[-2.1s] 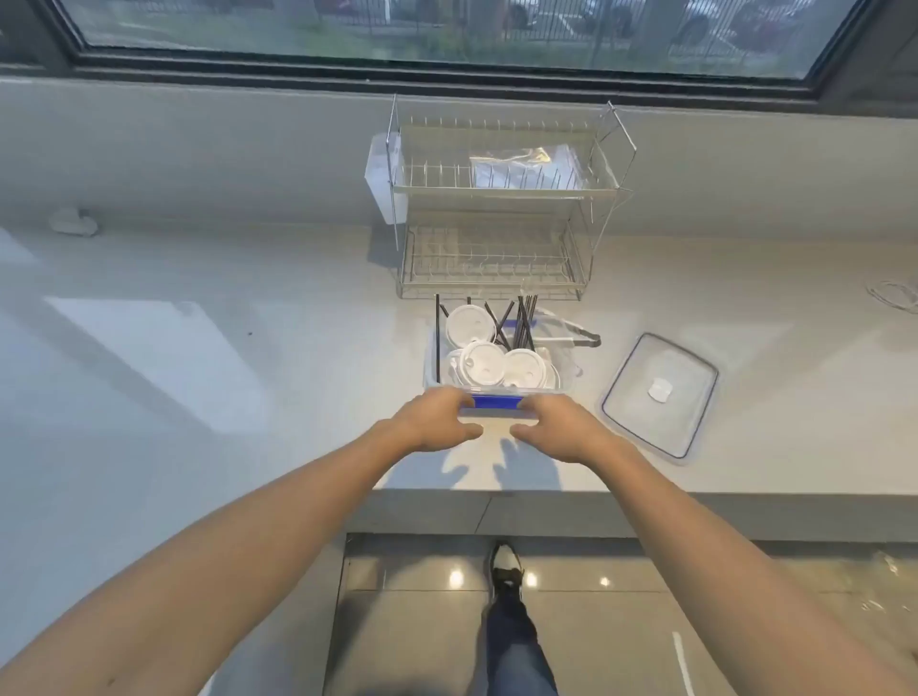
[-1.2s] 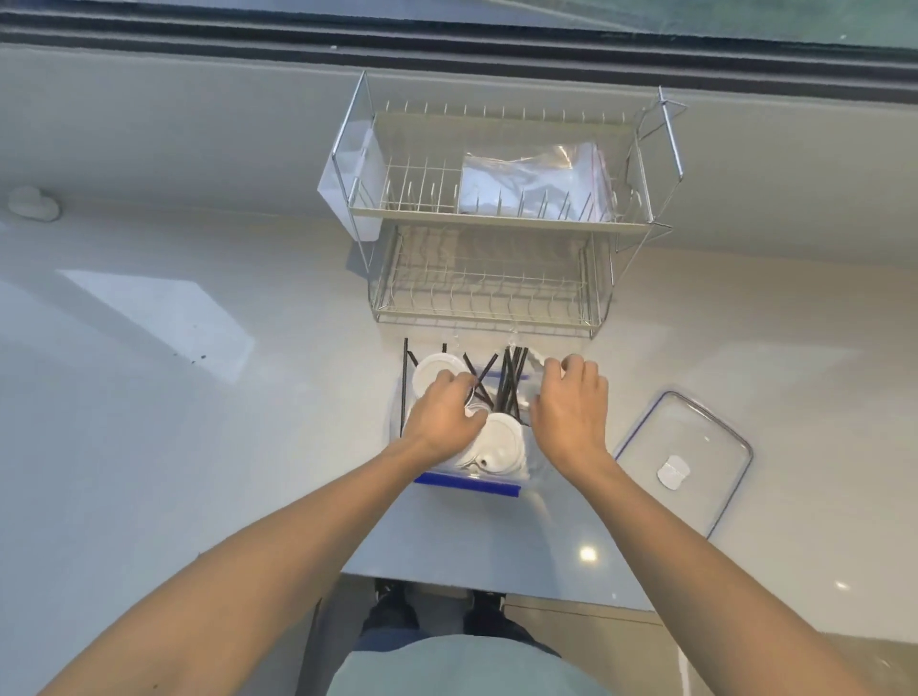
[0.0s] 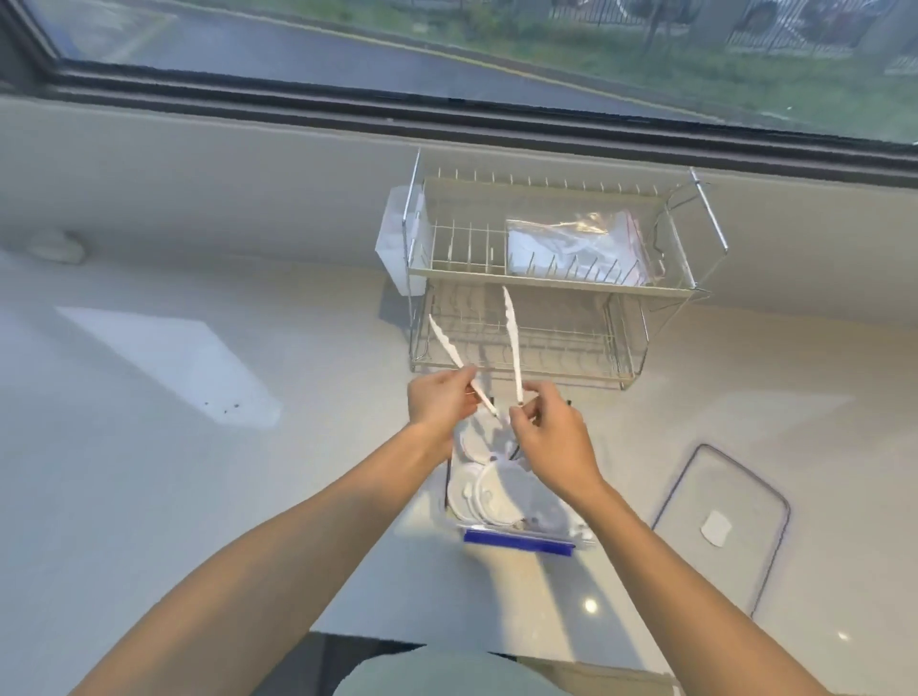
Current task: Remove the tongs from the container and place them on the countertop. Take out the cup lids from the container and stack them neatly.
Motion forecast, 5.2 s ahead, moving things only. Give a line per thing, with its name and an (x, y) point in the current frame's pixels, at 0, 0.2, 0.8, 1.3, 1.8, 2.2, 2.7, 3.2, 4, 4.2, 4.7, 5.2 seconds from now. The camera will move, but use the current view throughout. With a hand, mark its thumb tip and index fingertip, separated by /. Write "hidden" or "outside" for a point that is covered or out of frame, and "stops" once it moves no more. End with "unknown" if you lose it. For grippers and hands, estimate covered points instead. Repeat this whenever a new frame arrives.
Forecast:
white and metal tongs: (492, 370) (410, 403) (360, 450) (358, 420) stops
stack of white cup lids: (503, 492) (503, 492) (503, 492) (503, 492) (498, 491) (565, 452) (622, 490) (581, 494) (555, 504) (558, 502) (544, 495) (556, 480)
left hand: (475, 369)/(478, 380) (390, 388)/(392, 402) (344, 466)/(334, 458) (440, 420)/(446, 423) (484, 489)/(488, 457) (509, 442)/(512, 443) (549, 512)/(548, 476) (556, 472)/(555, 475) (551, 457)/(569, 476) (561, 466)/(581, 475) (555, 486)/(567, 475) (551, 438)/(571, 454)
right hand: (515, 405)/(517, 388) (425, 443)/(430, 428) (372, 497)/(374, 476) (466, 427)/(454, 430) (507, 495)/(519, 484) (586, 447)/(589, 447) (649, 481)/(645, 483) (603, 469)/(594, 465) (562, 475)/(548, 459) (561, 468)/(555, 457) (560, 468)/(554, 460) (581, 448)/(572, 447)

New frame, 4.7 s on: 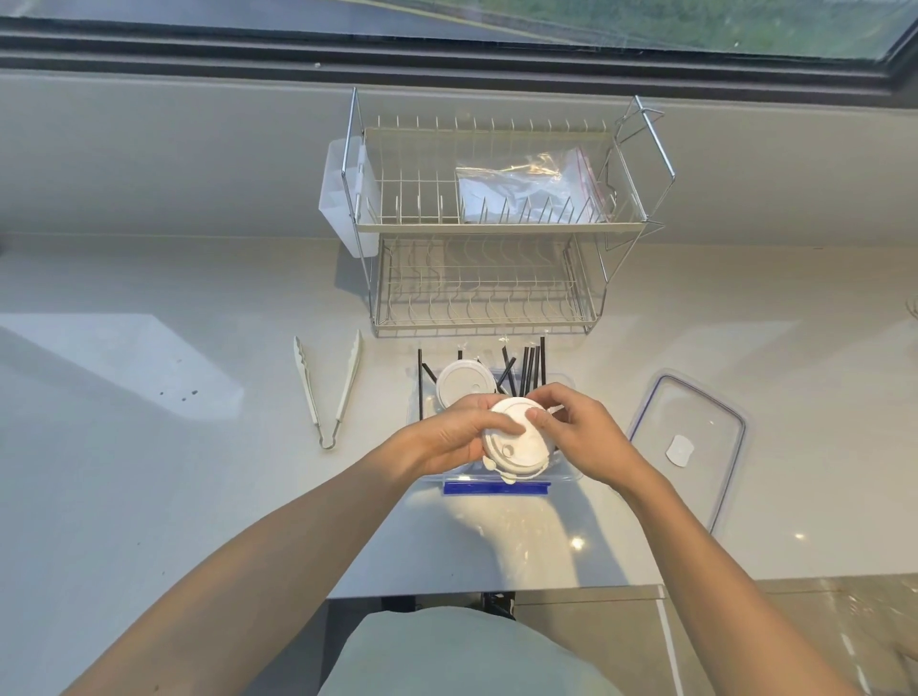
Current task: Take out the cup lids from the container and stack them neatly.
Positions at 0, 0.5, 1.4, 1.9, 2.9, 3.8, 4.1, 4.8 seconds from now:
stack of white cup lids: (516, 438) (527, 421) (502, 403) (495, 415) (462, 408) (503, 433) (491, 416) (500, 438)
left hand: (525, 427)/(537, 417) (519, 382)/(539, 396) (496, 366)/(523, 384) (495, 364)/(530, 392) (459, 409)/(456, 390) (495, 406)/(514, 408) (488, 415)/(495, 397) (489, 404)/(509, 409)
right hand: (530, 410)/(524, 403) (548, 389)/(540, 389) (482, 436)/(515, 374) (478, 453)/(513, 380) (536, 444)/(542, 434) (496, 412)/(502, 370) (512, 419)/(523, 417) (526, 413)/(514, 407)

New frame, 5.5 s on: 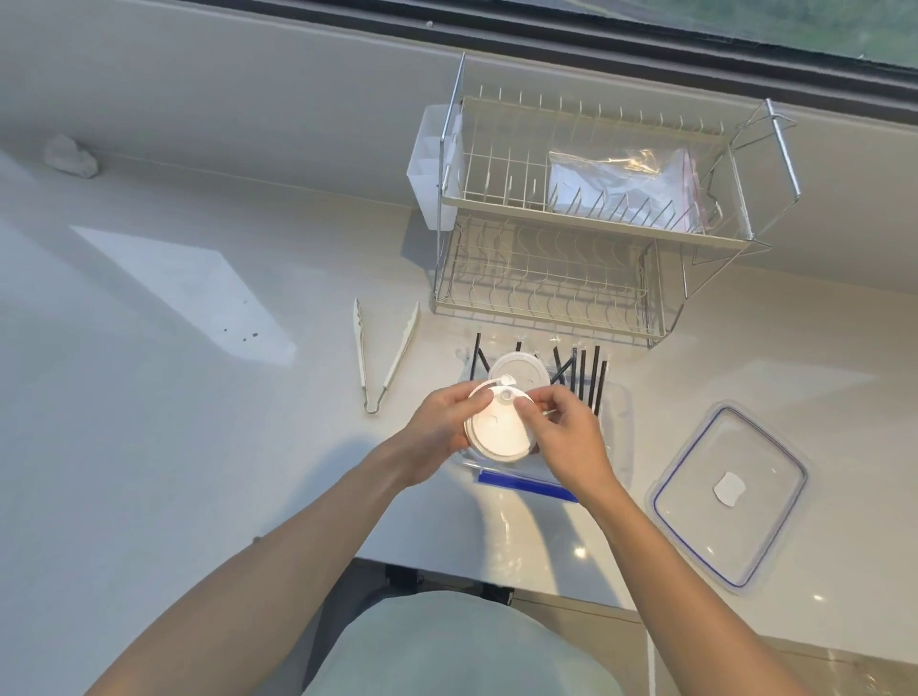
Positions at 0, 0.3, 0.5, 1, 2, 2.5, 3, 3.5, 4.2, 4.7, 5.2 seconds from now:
stack of white cup lids: (501, 420) (402, 419) (385, 443) (389, 456) stops
stack of white cup lids: (519, 373) (519, 373) (519, 373) (519, 373) (486, 400) (448, 402) (520, 428) (520, 413) (514, 426) (517, 432) (482, 419)
left hand: (492, 393)/(505, 389) (388, 409)/(391, 400) (379, 433)/(369, 427) (424, 398)/(427, 392) (486, 392)/(492, 373) (439, 390)/(436, 373) (514, 397)/(522, 403) (501, 385)/(519, 385) (506, 394)/(528, 401) (494, 391)/(521, 407) (480, 396)/(483, 394)
right hand: (521, 398)/(522, 399) (430, 423)/(425, 405) (406, 459)/(406, 443) (510, 378)/(522, 381) (530, 392)/(530, 408) (501, 428)/(508, 423) (510, 404)/(523, 377) (539, 401)/(534, 405) (536, 413)/(535, 416) (533, 417)/(536, 411) (548, 432)/(545, 438)

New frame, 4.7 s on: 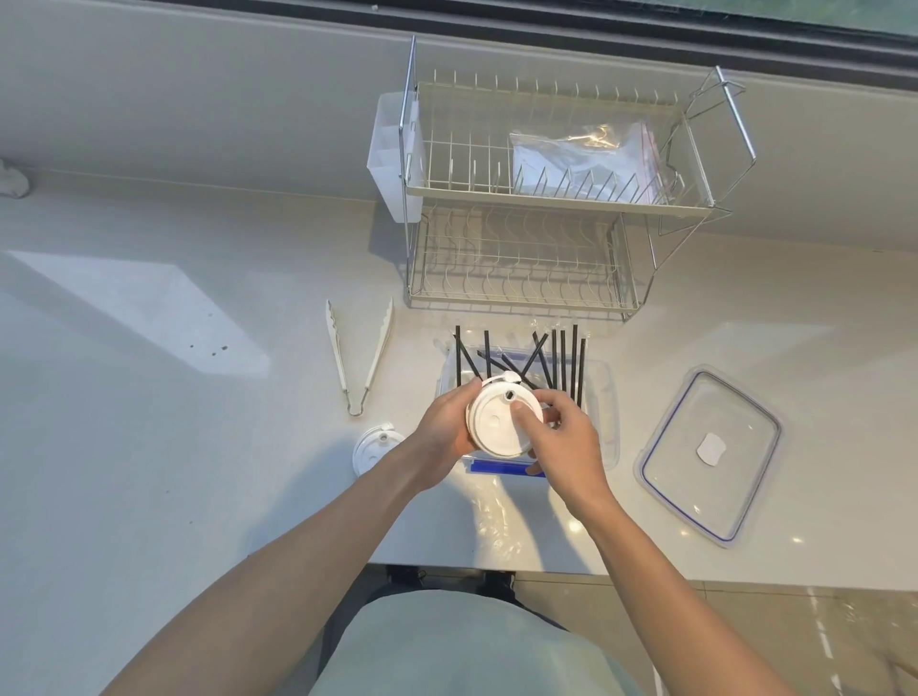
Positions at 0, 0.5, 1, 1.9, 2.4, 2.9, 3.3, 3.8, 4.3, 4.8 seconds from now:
stack of white cup lids: (505, 418) (469, 409) (443, 405) (519, 401) (497, 418) (486, 420) (424, 378) (373, 450) (378, 457) (384, 448)
left hand: (479, 380)/(507, 393) (466, 387)/(468, 384) (437, 393)/(439, 381) (500, 366)/(512, 375) (489, 378)/(504, 386) (473, 374)/(489, 388) (402, 364)/(406, 370) (357, 445)/(359, 451) (365, 454)/(361, 459) (390, 407)/(387, 397)
right hand: (520, 401)/(523, 395) (536, 414)/(533, 421) (543, 421)/(532, 401) (538, 387)/(522, 368) (508, 387)/(511, 371) (506, 415)/(504, 400) (450, 368)/(448, 367) (405, 437)/(406, 437) (406, 447)/(408, 442) (430, 430)/(431, 430)

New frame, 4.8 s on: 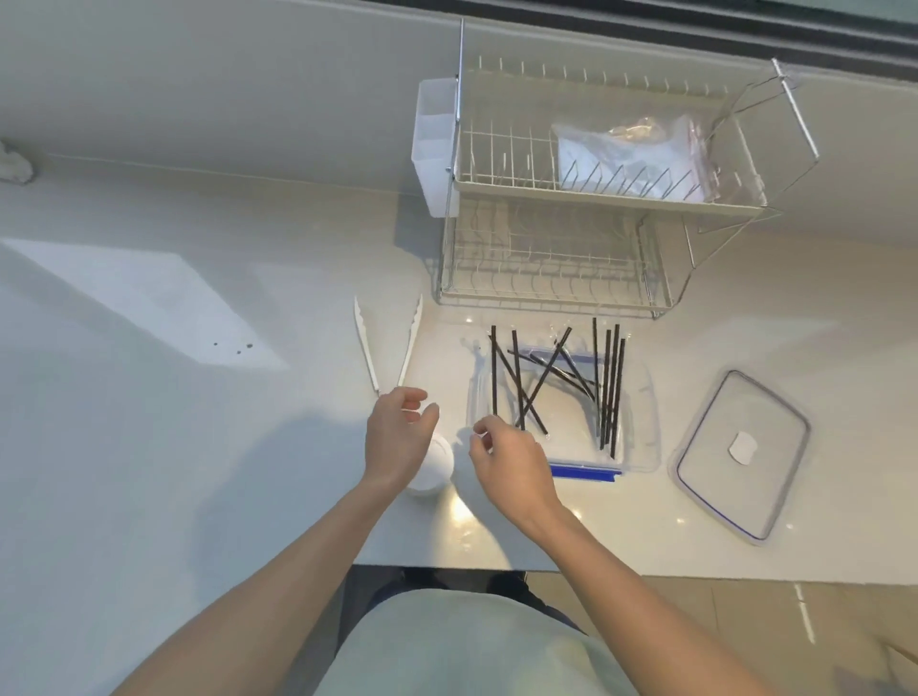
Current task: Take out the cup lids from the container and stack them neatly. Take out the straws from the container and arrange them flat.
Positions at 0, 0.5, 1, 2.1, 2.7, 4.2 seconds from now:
bunch of black straws: (571, 382) (579, 374) (543, 385) (592, 363) (573, 393) (572, 438)
left hand: (432, 409)/(428, 399) (556, 412)/(509, 396) (545, 393)/(550, 399) (599, 280)/(600, 270) (557, 329)/(573, 330) (529, 429)/(526, 427)
right hand: (475, 434)/(475, 433) (594, 411)/(609, 401) (556, 424)/(569, 403) (553, 397)/(556, 396) (537, 406)/(537, 410) (605, 451)/(606, 461)

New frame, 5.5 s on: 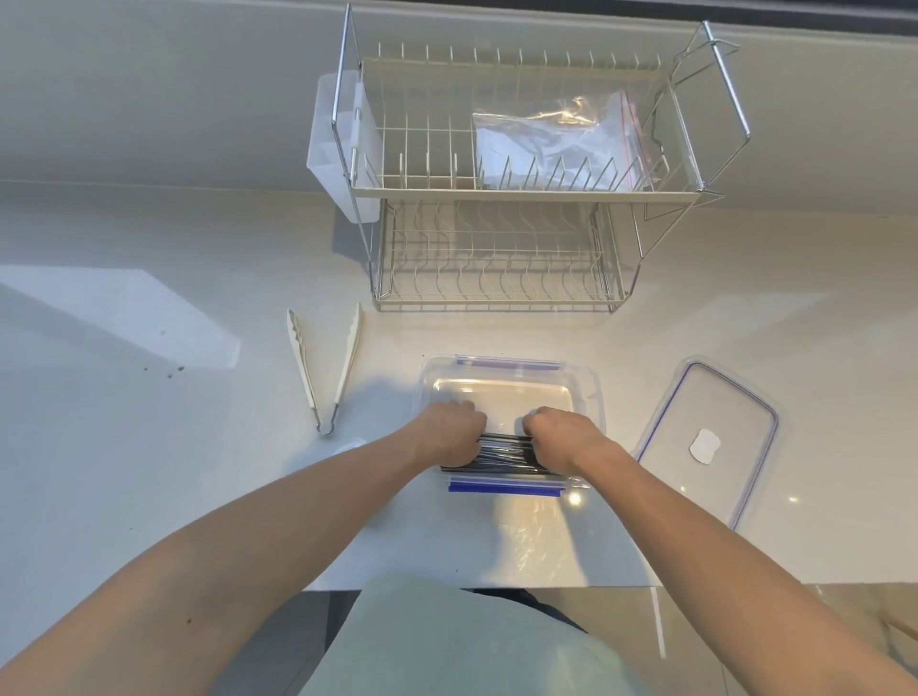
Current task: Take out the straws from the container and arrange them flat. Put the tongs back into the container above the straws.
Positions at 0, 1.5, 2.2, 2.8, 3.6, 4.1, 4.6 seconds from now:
white and metal tongs: (324, 370) (313, 356) (449, 376) (506, 408) (505, 414) (507, 414) (474, 423)
left hand: (477, 434)/(471, 426) (310, 379)/(320, 384) (419, 396)/(411, 336) (460, 421)/(479, 374) (459, 439)/(474, 375) (470, 434)/(471, 393) (386, 383)/(381, 370)
right hand: (540, 439)/(530, 437) (335, 392)/(355, 365) (502, 414)/(488, 370) (548, 441)/(538, 407) (546, 435)/(529, 401) (539, 436)/(531, 398) (446, 385)/(446, 358)

